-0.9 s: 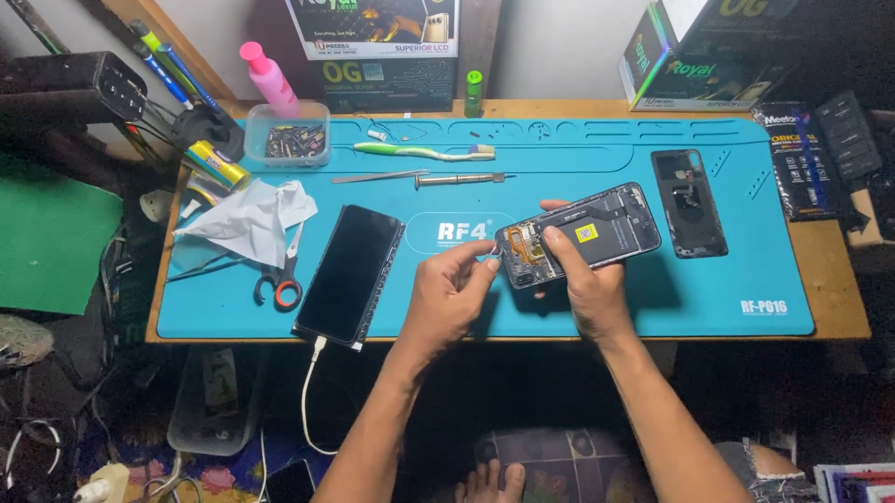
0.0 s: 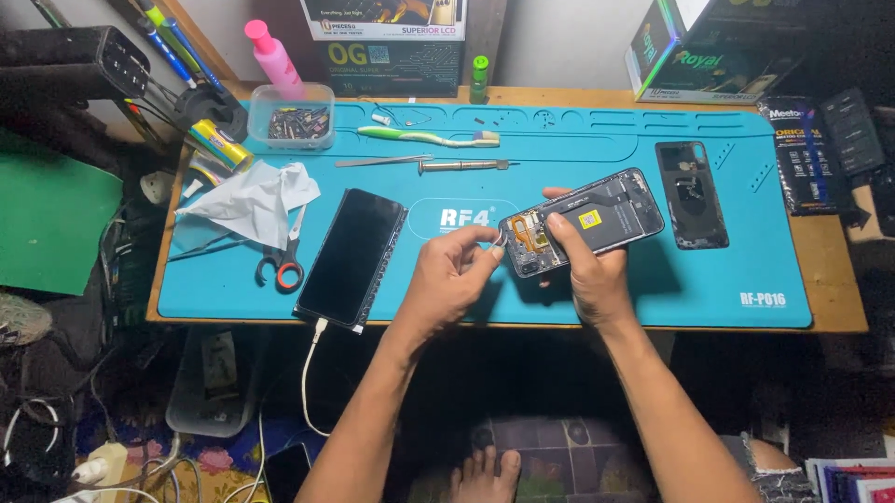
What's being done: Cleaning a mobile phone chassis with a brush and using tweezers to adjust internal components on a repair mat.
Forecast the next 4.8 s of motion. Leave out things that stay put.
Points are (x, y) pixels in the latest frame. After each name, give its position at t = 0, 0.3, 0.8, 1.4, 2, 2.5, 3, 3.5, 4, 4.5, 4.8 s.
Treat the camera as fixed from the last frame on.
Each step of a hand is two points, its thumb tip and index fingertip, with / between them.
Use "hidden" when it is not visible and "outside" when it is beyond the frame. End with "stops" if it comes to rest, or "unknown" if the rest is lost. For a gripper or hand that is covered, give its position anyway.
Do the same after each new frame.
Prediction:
opened phone chassis with yellow sticker: (582, 222) (577, 206) stops
thin clear plastic pry piece: (499, 239) (494, 225) (496, 227) (495, 224) (496, 224) (493, 222) (499, 225) (497, 223) (493, 221) (491, 221) (500, 227)
left hand: (496, 254)/(503, 242) (494, 243)/(500, 224) (493, 244)/(500, 224) (492, 238)/(502, 220) (490, 238)/(500, 221) (489, 234)/(499, 222) (491, 238)/(502, 223) (494, 239)/(503, 222) (494, 237)/(501, 220) (491, 234)/(500, 219) (499, 243)/(508, 222)
right hand: (537, 221)/(552, 196) (536, 208)/(552, 183) (534, 199)/(553, 173) (536, 196)/(548, 172) (540, 195)/(545, 172) (542, 196)/(545, 175) (534, 199)/(549, 179) (534, 199)/(549, 180) (533, 197)/(550, 179) (537, 199)/(555, 181) (550, 187)/(552, 170)

